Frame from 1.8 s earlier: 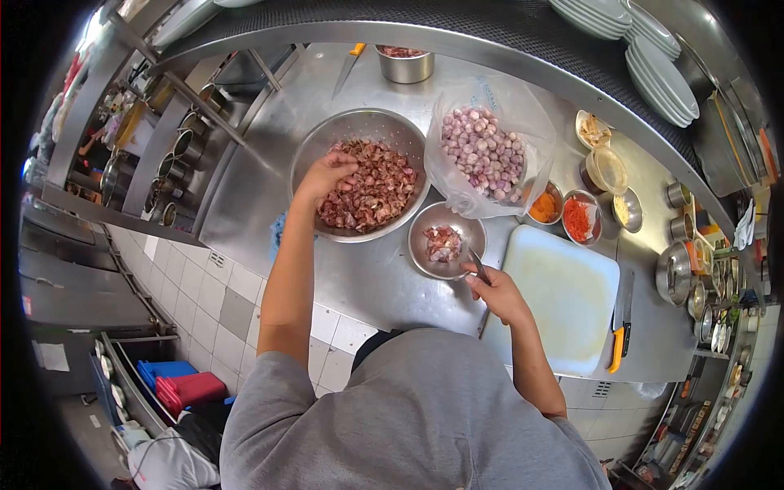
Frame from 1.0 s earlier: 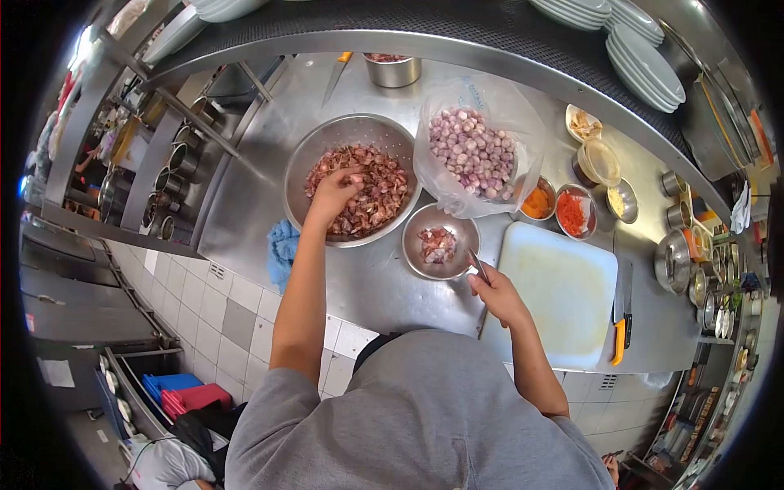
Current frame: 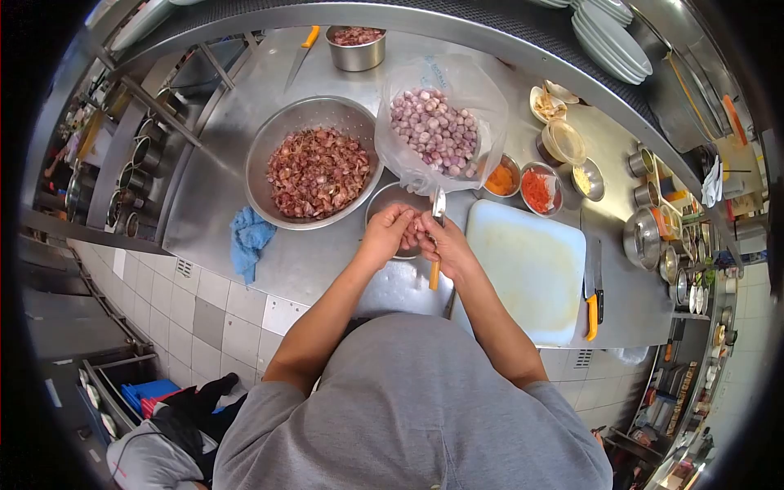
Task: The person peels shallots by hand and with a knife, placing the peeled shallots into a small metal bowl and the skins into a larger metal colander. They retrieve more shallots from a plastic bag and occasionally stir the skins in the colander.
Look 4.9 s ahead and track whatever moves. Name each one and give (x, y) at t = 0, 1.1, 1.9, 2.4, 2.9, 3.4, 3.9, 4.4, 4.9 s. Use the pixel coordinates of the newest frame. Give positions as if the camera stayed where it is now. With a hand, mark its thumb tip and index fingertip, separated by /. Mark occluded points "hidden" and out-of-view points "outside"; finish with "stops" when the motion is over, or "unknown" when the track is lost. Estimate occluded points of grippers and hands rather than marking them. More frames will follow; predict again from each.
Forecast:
small paring knife with orange handle: (436, 239) (410, 243) (411, 238) (412, 237) (411, 239) (422, 240) (428, 242) (410, 244) (413, 243)
small shallot: (415, 222) (390, 225) (395, 223) (398, 222) (399, 227) (409, 226) (396, 227) stops
left hand: (414, 215)/(421, 215) (391, 224)/(400, 212) (393, 222)/(392, 217) (392, 226)/(398, 217) (403, 233)/(405, 226) (408, 236)/(403, 220) (390, 229)/(397, 215) (388, 229)/(384, 215) (387, 230)/(390, 212)
right hand: (425, 216)/(420, 223) (409, 241)/(412, 208) (414, 241)/(414, 214) (414, 242)/(411, 215) (413, 243)/(413, 224) (420, 227)/(417, 229) (423, 225)/(414, 222) (405, 249)/(396, 223) (408, 250)/(406, 217)

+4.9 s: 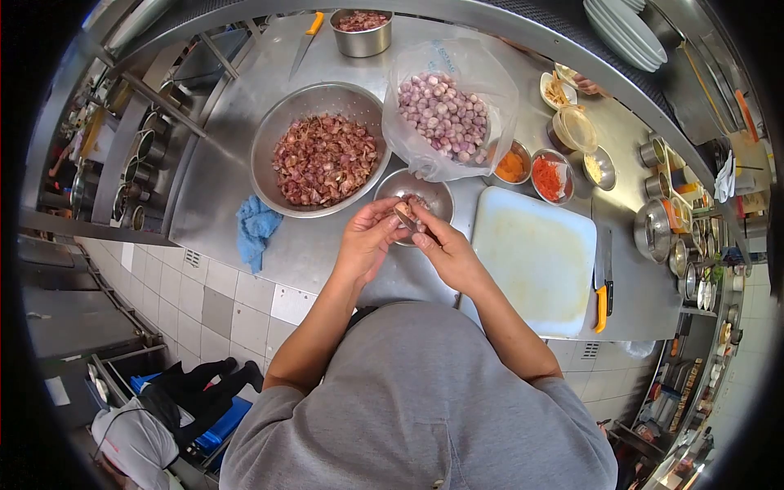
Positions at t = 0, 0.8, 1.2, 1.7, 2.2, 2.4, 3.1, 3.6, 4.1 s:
small shallot: (403, 209) (409, 211) (404, 212) (390, 208) (390, 215) (387, 213) (393, 214) stops
right hand: (416, 238)/(414, 205) (420, 219)/(415, 209) (417, 215)/(411, 209) (411, 227)/(405, 197) (412, 230)/(404, 207) (421, 219)/(414, 201) (409, 233)/(402, 202) (407, 238)/(404, 204) (420, 226)/(408, 206)

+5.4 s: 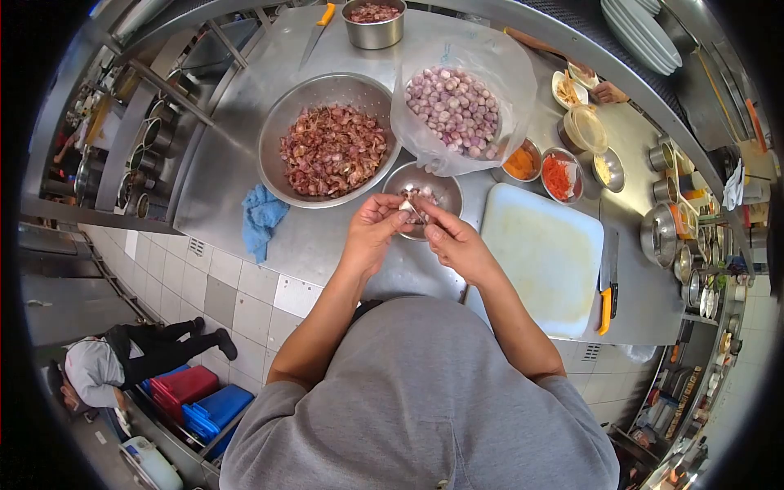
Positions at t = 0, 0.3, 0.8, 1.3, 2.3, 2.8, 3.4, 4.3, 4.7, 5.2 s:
small paring knife with orange handle: (428, 225) (420, 227) (432, 224) (421, 226) (424, 227) (444, 228) (422, 220) (435, 223) (421, 221) (440, 226)
right hand: (425, 233)/(416, 206) (422, 234)/(418, 202) (431, 224)/(423, 202) (421, 236)/(415, 206) (425, 237)/(418, 209) (439, 216)/(436, 193) (424, 232)/(419, 200) (428, 224)/(430, 197) (421, 229)/(415, 201) (434, 217)/(429, 195)

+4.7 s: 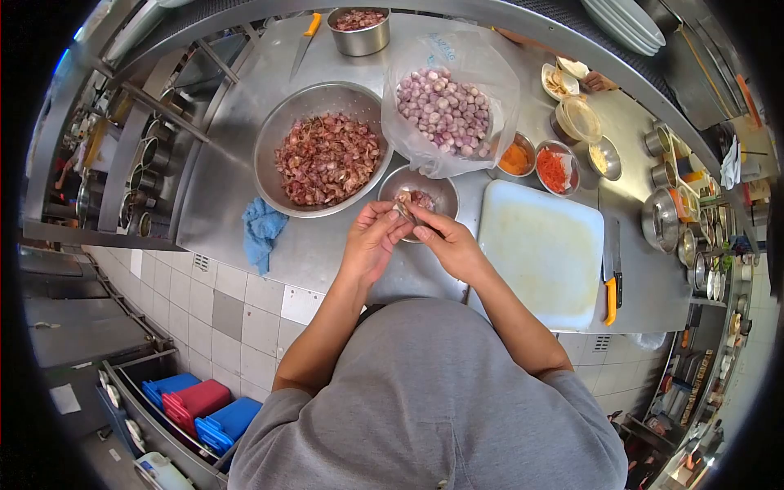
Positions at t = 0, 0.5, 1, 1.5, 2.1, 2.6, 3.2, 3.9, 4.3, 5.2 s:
small paring knife with orange handle: (415, 223) (435, 227) (431, 222) (446, 243) (465, 245) (410, 253) (395, 254) (419, 273) (428, 274) (415, 265)
small shallot: (398, 207) (394, 206) (396, 218) (402, 228) hidden hidden hidden hidden hidden hidden
left hand: (392, 213)/(392, 207) (389, 207)/(396, 195) (397, 217)/(404, 201) (406, 228)/(411, 220) (386, 122)/(383, 105) (316, 198)/(316, 173) (278, 133)/(282, 128) (304, 147)/(314, 130) (303, 133)/(303, 124) (310, 145)/(320, 131)
right hand: (415, 232)/(408, 204) (427, 219)/(422, 197) (429, 219)/(418, 206) (439, 215)/(428, 206) (455, 249)/(445, 233) (407, 260)/(404, 245) (394, 259)/(392, 246) (419, 281)/(417, 267) (427, 280)/(425, 268) (417, 277)/(413, 265)

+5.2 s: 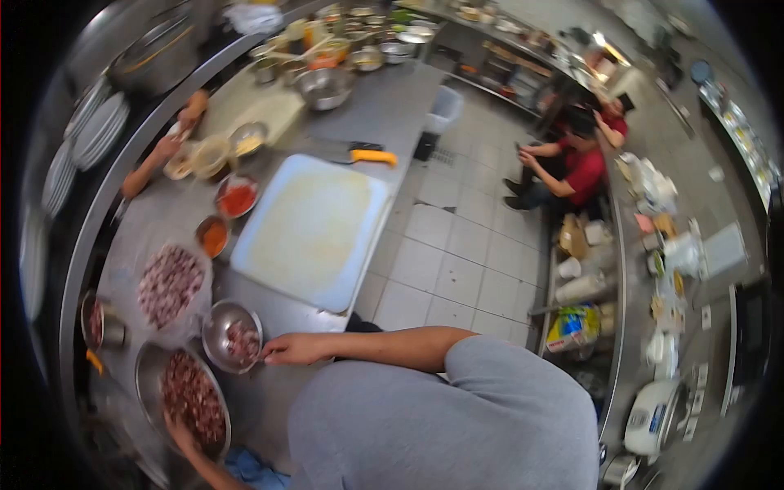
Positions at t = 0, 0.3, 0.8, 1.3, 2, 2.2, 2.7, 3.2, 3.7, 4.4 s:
small paring knife with orange handle: (263, 359) (255, 365) (254, 369) (256, 365) (223, 359) (210, 381) (221, 377) (232, 359) (236, 358) (221, 365)
small shallot: hidden hidden hidden hidden (176, 401) (190, 382) (208, 374) (209, 362) (208, 361) (210, 367)
left hand: (177, 408)/(169, 396) (183, 407)/(178, 401) (188, 415)/(181, 413) (203, 407)/(197, 404) (174, 408)/(170, 396) (189, 388)/(190, 375) (209, 380)/(205, 369) (205, 367)/(201, 357) (210, 367)/(208, 355) (208, 371)/(204, 361)
right hand: (271, 361)/(267, 360) (262, 371)/(259, 368) (256, 371)/(252, 372) (255, 368)/(254, 368) (221, 367)/(211, 357) (213, 384)/(191, 368) (227, 379)/(206, 366) (213, 354)/(211, 357) (214, 355)/(213, 358) (221, 369)/(209, 362)

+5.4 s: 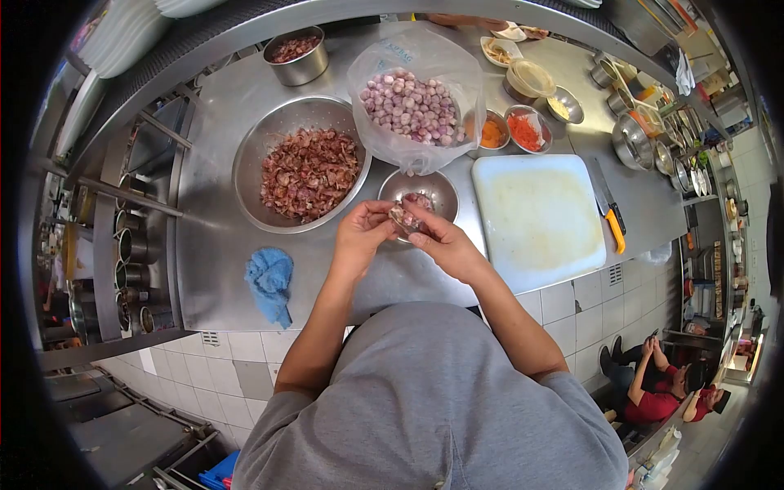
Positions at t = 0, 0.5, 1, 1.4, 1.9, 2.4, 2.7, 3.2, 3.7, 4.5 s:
small paring knife with orange handle: (412, 232) (420, 230) (422, 229) (415, 228) (424, 227) (411, 230) (413, 230) (423, 228) (416, 225) (437, 241)
right hand: (413, 236)/(411, 200) (417, 232)/(406, 217) (416, 226)/(415, 203) (415, 226)/(404, 210) (420, 215)/(419, 196) (408, 234)/(401, 207) (411, 234)/(404, 205) (418, 223)/(409, 207) (413, 231)/(409, 208) (427, 216)/(415, 204)

